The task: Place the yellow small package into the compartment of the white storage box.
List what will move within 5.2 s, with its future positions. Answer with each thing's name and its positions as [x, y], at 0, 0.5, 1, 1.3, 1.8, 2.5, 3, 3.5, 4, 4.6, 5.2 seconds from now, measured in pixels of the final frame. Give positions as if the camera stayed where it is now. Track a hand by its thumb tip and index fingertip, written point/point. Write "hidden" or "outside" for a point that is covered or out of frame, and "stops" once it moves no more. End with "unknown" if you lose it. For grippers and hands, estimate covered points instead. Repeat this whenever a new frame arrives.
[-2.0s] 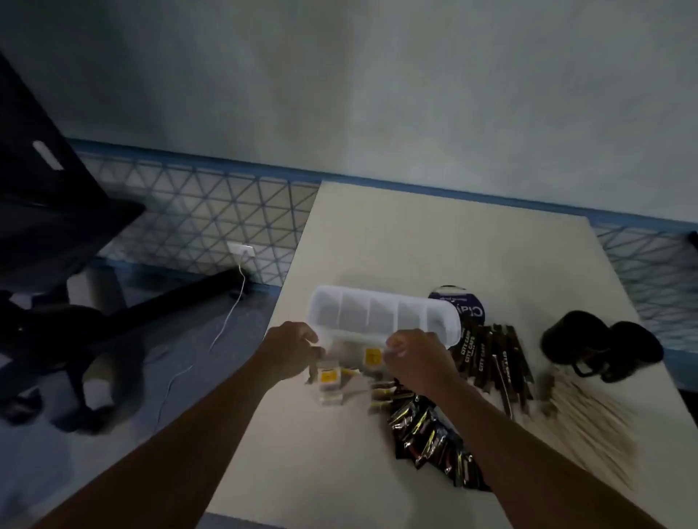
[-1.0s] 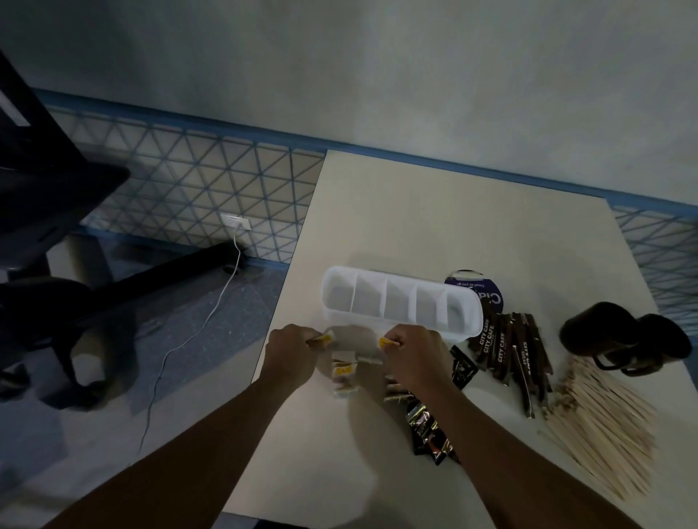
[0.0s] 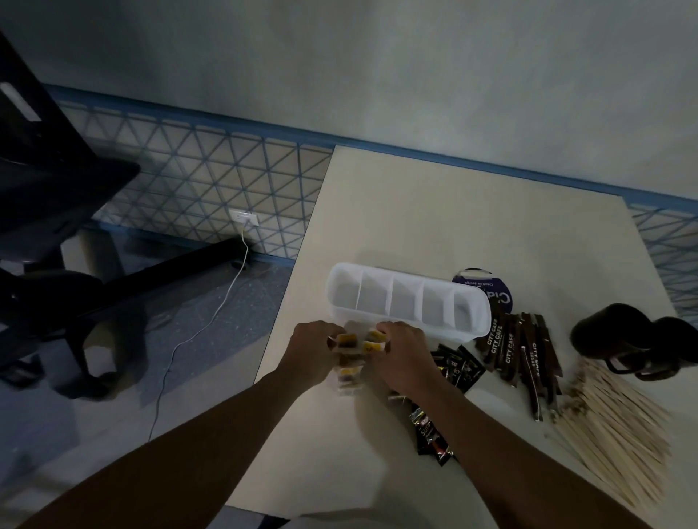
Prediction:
yellow-tagged tea bags: [345, 341] [346, 344] [341, 284] [350, 284] [353, 294] [349, 285] stops
yellow-tagged tea bags: [376, 341] [378, 344] [378, 291] [375, 283] [371, 297] [375, 291] stops
yellow-tagged tea bags: [349, 373] [349, 373] [349, 373] [349, 373] [349, 373] [349, 373] [349, 373] [350, 371] [338, 351] [345, 287] [350, 284]
yellow-tagged tea bags: [401, 382] [401, 382] [401, 382] [401, 382] [401, 382] [401, 382] [401, 382] [398, 375] [389, 359] [386, 290] [374, 289]
left hand: [346, 347]/[341, 353] [351, 337]/[349, 333] [344, 275]/[340, 273] [346, 274]/[349, 276] [337, 279]/[349, 280] [354, 283]/[358, 273] [366, 369]/[355, 344] [350, 365]/[349, 356] [337, 343]/[338, 341] [338, 270]/[343, 273] [336, 280]/[346, 276]
right hand: [376, 347]/[374, 343] [384, 347]/[374, 344] [385, 286]/[380, 284] [382, 282]/[372, 277] [383, 290]/[372, 288] [390, 285]/[385, 274] [393, 359]/[387, 347] [400, 371]/[400, 376] [395, 359]/[392, 363] [387, 284]/[386, 287] [384, 290]/[374, 293]

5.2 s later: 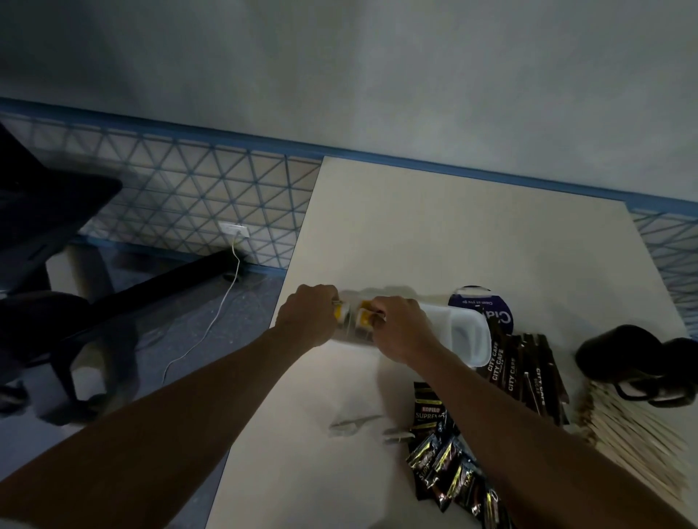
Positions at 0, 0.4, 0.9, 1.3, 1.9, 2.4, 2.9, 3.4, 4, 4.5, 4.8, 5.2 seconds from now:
yellow-tagged tea bag: [345, 428] [345, 428] [345, 428] [345, 428] [344, 424] [332, 352] [340, 315] [340, 315] [340, 317] [338, 323] [336, 331] [336, 331]
yellow-tagged tea bag: [398, 436] [398, 436] [398, 436] [398, 436] [394, 433] [391, 375] [373, 325] [370, 321] [364, 320] [363, 329] stops
left hand: [324, 309]/[336, 303] [320, 314]/[326, 308] [331, 320]/[340, 305] [353, 363]/[344, 355] [351, 437]/[349, 413] [333, 353]/[333, 350] [328, 320]/[334, 305] [328, 317]/[335, 306] [333, 317]/[335, 309] [328, 322]/[331, 319] [320, 309]/[331, 309] [330, 311]/[336, 301]
right hand: [376, 318]/[365, 321] [372, 325]/[363, 321] [381, 328]/[372, 320] [386, 356]/[383, 349] [385, 438]/[388, 425] [389, 373]/[385, 368] [372, 325]/[372, 322] [371, 317]/[369, 314] [369, 321]/[364, 318] [364, 331]/[359, 332] [379, 316]/[374, 318] [380, 323]/[375, 328]

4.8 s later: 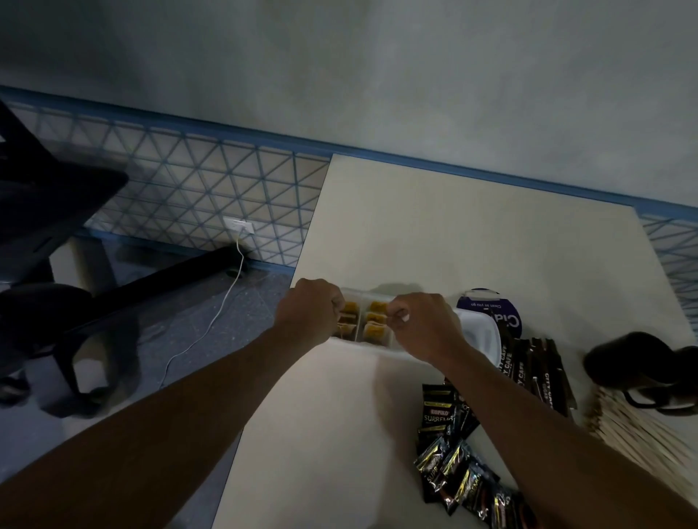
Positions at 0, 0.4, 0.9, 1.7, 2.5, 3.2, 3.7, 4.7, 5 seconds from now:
left hand: [330, 309]/[341, 309] [340, 311]/[345, 301] [336, 304]/[345, 305] [332, 304]/[345, 308] [339, 294]/[349, 288] [334, 287]/[337, 281] [333, 314]/[339, 305] [350, 318]/[345, 317] [351, 316]/[345, 317]
right hand: [389, 317]/[385, 319] [390, 324]/[384, 329] [387, 317]/[386, 322] [386, 319]/[382, 324] [390, 300]/[386, 305] [405, 310]/[399, 300] [393, 312]/[386, 306] [389, 300]/[388, 293] [391, 297]/[391, 294]

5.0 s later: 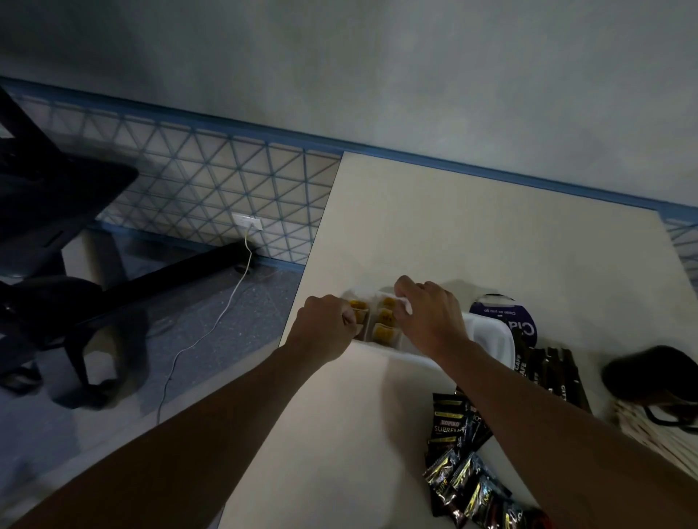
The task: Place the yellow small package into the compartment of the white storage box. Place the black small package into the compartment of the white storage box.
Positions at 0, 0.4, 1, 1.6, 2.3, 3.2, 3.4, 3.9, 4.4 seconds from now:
bunch of black coffee sachets: [473, 492] [473, 492] [473, 492] [473, 492] [474, 488] [489, 447] [486, 438] [440, 398] [411, 397]
left hand: [360, 321]/[354, 322] [359, 321]/[354, 317] [370, 315]/[375, 317] [443, 456]/[440, 444] [466, 498]/[452, 459] [490, 435]/[483, 429] [488, 407]/[501, 422] [456, 423]/[464, 397] [423, 390]/[426, 389]
right hand: [402, 303]/[403, 299] [397, 307]/[400, 292] [431, 315]/[431, 298] [504, 447]/[499, 432] [506, 519]/[514, 471] [514, 464]/[505, 450] [507, 448]/[503, 454] [458, 410]/[460, 411] [439, 383]/[424, 361]

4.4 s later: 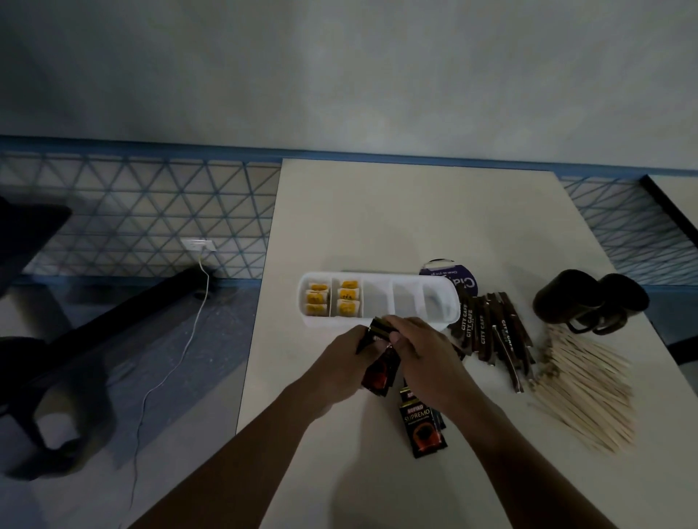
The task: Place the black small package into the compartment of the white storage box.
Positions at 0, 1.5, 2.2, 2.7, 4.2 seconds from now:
bunch of black coffee sachets: [380, 354] [390, 291] [376, 293] [375, 294] [372, 284]
left hand: [385, 338]/[388, 340] [383, 295]/[367, 277] [359, 323]/[342, 269] stops
right hand: [396, 329]/[382, 316] [402, 292]/[403, 292] [398, 294]/[395, 293] [398, 295]/[388, 293] [383, 288]/[368, 263]

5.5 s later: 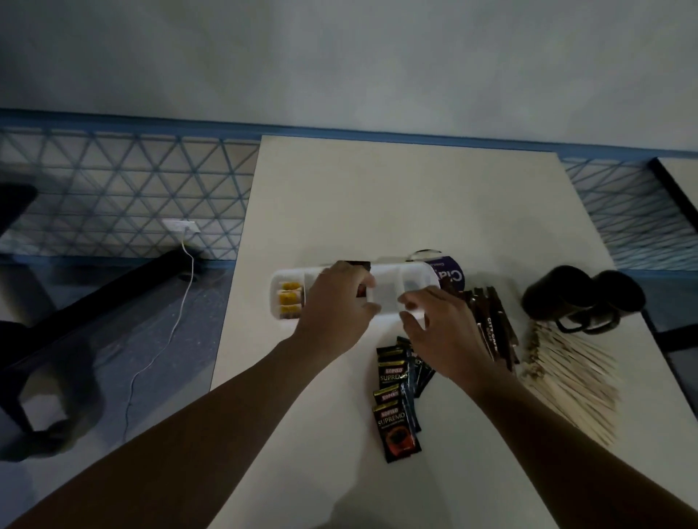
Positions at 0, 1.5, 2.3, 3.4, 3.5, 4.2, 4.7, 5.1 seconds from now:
bunch of black coffee sachets: [396, 425] [404, 373] [375, 320] [361, 282] [358, 286] [357, 297] stops
left hand: [380, 305]/[372, 283] [397, 382]/[397, 366] [366, 313]/[369, 328] [338, 322]/[317, 252] [331, 328]/[314, 259] [329, 324]/[317, 264] stops
right hand: [403, 315]/[400, 299] [405, 373]/[401, 356] [392, 329]/[382, 340] [373, 280]/[380, 291] [369, 282]/[378, 294] [370, 293]/[370, 292] [364, 285]/[359, 282] [362, 306]/[354, 250]

